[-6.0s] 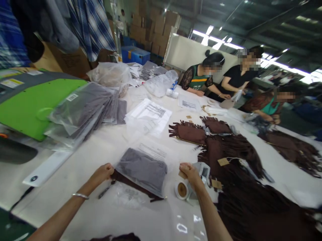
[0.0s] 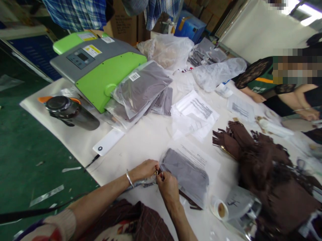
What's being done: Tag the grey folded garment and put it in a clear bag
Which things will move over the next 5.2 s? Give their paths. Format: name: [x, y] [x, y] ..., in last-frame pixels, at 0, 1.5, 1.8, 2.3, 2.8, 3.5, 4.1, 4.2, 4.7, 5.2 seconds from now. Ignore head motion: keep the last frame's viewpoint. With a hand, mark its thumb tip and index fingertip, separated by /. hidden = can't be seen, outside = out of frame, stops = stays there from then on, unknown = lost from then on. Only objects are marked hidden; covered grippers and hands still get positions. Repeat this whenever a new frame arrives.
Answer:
brown paper hang tag: hidden hidden hidden hidden hidden hidden hidden [164, 191] [161, 182] [156, 173]
left hand: [154, 170]/[158, 172] [155, 173]/[157, 172] [154, 172]/[158, 170] [155, 171]/[157, 170] [155, 173]/[156, 173] [152, 174]/[152, 178] [153, 173]/[154, 172] [154, 171]/[154, 171] stops

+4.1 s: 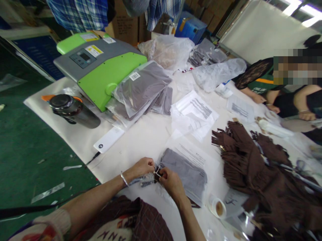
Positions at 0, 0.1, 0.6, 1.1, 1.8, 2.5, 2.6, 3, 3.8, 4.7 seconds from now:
brown paper hang tag: hidden [163, 189] [159, 180] [155, 171] [155, 172] [156, 172] [156, 173] [149, 167] hidden hidden
left hand: [152, 171]/[153, 170] [153, 169]/[153, 169] [154, 167]/[153, 166] [156, 165]/[153, 167] [153, 168]/[158, 167] [155, 165]/[154, 168] [155, 165]/[154, 168] [144, 160]/[146, 164] [155, 172]/[155, 170] [148, 171]/[148, 174]
right hand: [162, 179]/[159, 175] [160, 179]/[159, 174] [161, 173]/[158, 172] [156, 172]/[155, 172] [157, 172]/[156, 176] [159, 170]/[156, 175] [160, 169]/[157, 175] [160, 178]/[159, 182] [160, 176]/[157, 168] [156, 168]/[154, 170]

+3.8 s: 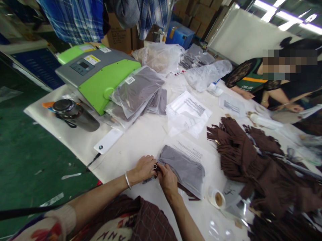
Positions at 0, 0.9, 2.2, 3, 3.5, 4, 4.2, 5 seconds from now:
left hand: [154, 168]/[154, 166] [148, 168]/[148, 171] [156, 164]/[154, 165] [158, 164]/[154, 166] [165, 171]/[162, 172] [171, 182]/[176, 184] [160, 165]/[164, 166] [160, 167]/[159, 170]
right hand: [160, 172]/[156, 165] [156, 164]/[154, 167] [162, 168]/[159, 168] [170, 176]/[166, 171] [178, 180]/[176, 174] [182, 179]/[178, 177] [171, 190]/[166, 185] [160, 182]/[164, 168]

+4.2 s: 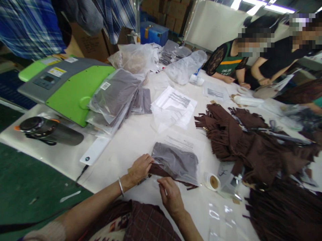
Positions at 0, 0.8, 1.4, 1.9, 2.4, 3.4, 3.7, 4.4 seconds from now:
left hand: [151, 163]/[155, 164] [150, 165]/[151, 168] [145, 160]/[146, 161] [135, 181]/[137, 169] [130, 183]/[135, 174] [156, 177]/[152, 181] [152, 176]/[152, 176] [170, 175]/[181, 169]
right hand: [163, 184]/[157, 181] [154, 180]/[156, 166] [158, 171]/[158, 168] [170, 170]/[170, 170] unknown

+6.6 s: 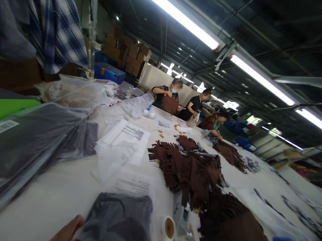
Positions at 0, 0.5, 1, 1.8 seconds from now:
folded grey-brown fringed garment: hidden hidden outside [126, 216]
clear plastic bag with printed text: hidden hidden outside [118, 240]

